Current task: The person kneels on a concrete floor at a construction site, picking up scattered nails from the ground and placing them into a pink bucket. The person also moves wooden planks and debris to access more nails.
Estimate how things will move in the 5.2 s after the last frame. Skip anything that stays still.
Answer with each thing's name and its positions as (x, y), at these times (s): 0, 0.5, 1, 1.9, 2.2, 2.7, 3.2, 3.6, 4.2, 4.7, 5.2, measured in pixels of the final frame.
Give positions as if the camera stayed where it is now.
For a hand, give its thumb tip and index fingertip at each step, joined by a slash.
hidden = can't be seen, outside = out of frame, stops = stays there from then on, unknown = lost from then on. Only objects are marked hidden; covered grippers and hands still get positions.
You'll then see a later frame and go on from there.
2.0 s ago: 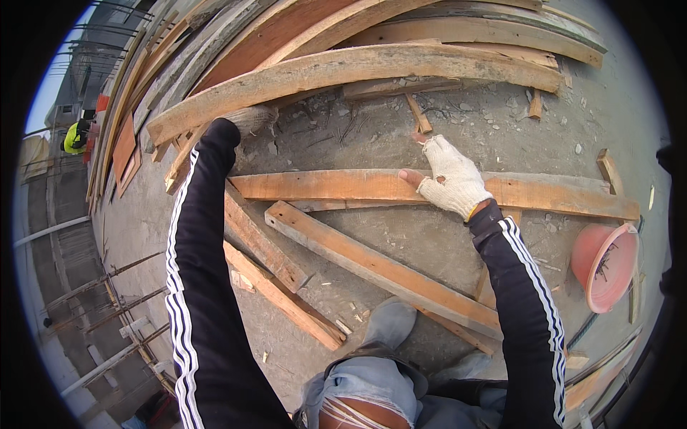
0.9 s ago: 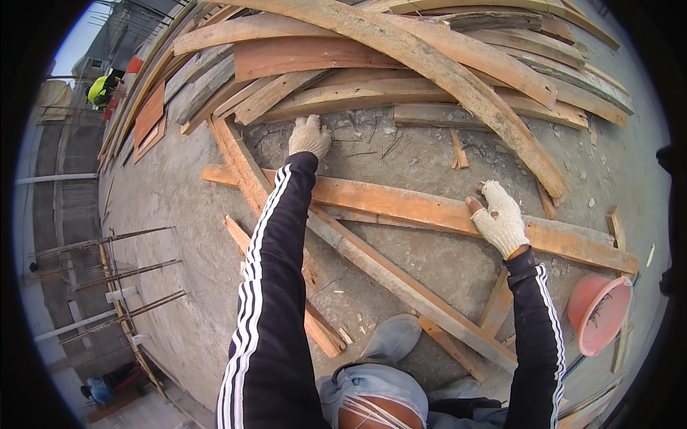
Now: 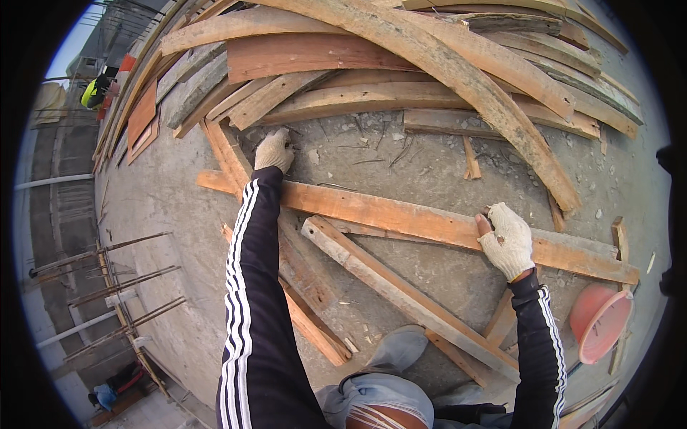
bunch of rusty nails: hidden hidden hidden hidden hidden hidden hidden (435, 219) (461, 266) (474, 252) (478, 266)
left hand: (288, 146)/(286, 138) (290, 138)/(292, 129) (353, 156)/(347, 150) (346, 148)/(337, 134) (343, 128)/(326, 125) (334, 128)/(320, 126) (315, 122)/(303, 125) (400, 195)/(399, 191) (357, 163)/(355, 153) (402, 186)/(399, 176) (360, 124)/(339, 123)
right hand: (482, 220)/(490, 218) (480, 220)/(490, 220) (482, 210)/(490, 200) (637, 325)/(639, 326) (564, 266)/(566, 262) (526, 253)/(529, 251) (527, 251)/(530, 249) (491, 214)/(472, 207) (468, 244)/(456, 250) (496, 230)/(477, 229) (494, 245)/(478, 258)

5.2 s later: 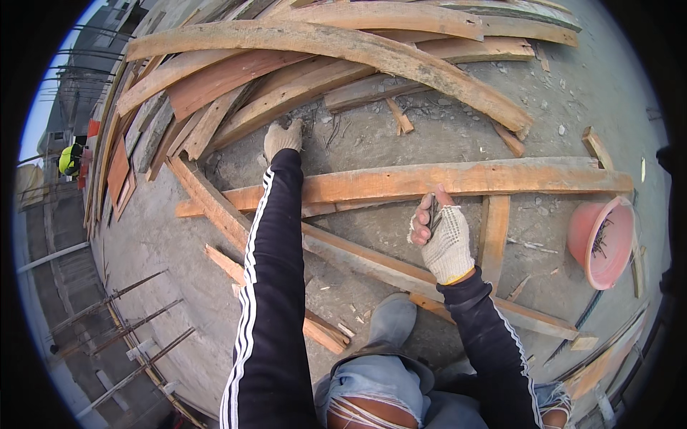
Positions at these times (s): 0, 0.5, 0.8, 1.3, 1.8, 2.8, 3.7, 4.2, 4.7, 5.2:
bunch of rusty nails: (432, 212) (423, 221) (415, 187) (448, 206) (451, 192) (434, 218) (434, 193) (615, 240) hidden hidden
left hand: (298, 121)/(281, 126) (295, 129)/(282, 132) (332, 149)/(331, 152) (314, 132)/(306, 133) (340, 129)/(328, 122) (337, 126)/(325, 121) (386, 158)/(378, 143) (315, 149)/(313, 140) (301, 146)/(292, 141) (296, 154)/(293, 146)
right hand: (443, 187)/(428, 205) (432, 192)/(419, 208) (437, 162)/(414, 167) (466, 181)/(450, 194) (469, 166)/(450, 178) (448, 187)/(434, 199) (465, 169)/(444, 174) (655, 238)/(637, 233) (584, 184)/(585, 181) (427, 121)/(424, 106)

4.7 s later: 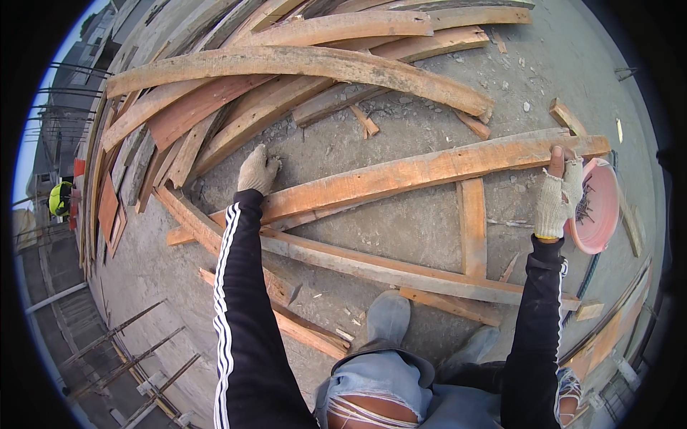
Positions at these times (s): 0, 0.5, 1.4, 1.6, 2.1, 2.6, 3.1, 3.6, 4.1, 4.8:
long weathered wooden beam: (301, 61) (301, 61) (301, 61) (301, 61) (301, 61) (301, 61) (301, 61) (284, 71) (318, 123) (308, 101)
small bunch of rusty nails: hidden hidden hidden hidden (407, 171) (414, 190) hidden hidden hidden hidden
left hand: (278, 163)/(269, 159) (274, 171)/(270, 163) (277, 172)/(275, 162) (278, 169)/(273, 163) (317, 138)/(313, 133) (269, 139)/(260, 144) (252, 131)/(255, 132) (258, 130)/(254, 126) (277, 144)/(264, 137) (265, 133)/(257, 124)
right hand: (552, 151)/(554, 148) (392, 121)/(387, 107) (399, 139)/(390, 128) (399, 135)/(394, 126) (420, 143)/(408, 150) (421, 166)/(412, 179) (413, 110)/(419, 128) (387, 49)/(402, 44) (415, 134)/(433, 136) (414, 140)/(428, 140)

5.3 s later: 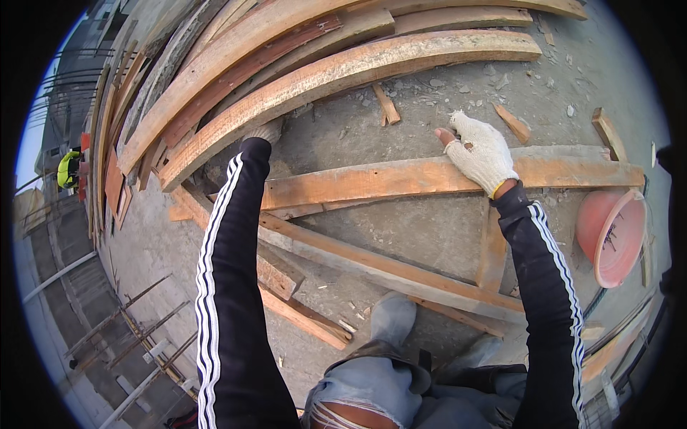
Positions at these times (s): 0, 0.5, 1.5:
long weathered wooden beam: (330, 74) (337, 78) (353, 83)
left hand: (283, 107)/(274, 93) (297, 118)/(285, 106) (361, 165)/(363, 150)
right hand: (442, 132)/(457, 130) (442, 131)/(458, 132) (419, 144)/(393, 150)

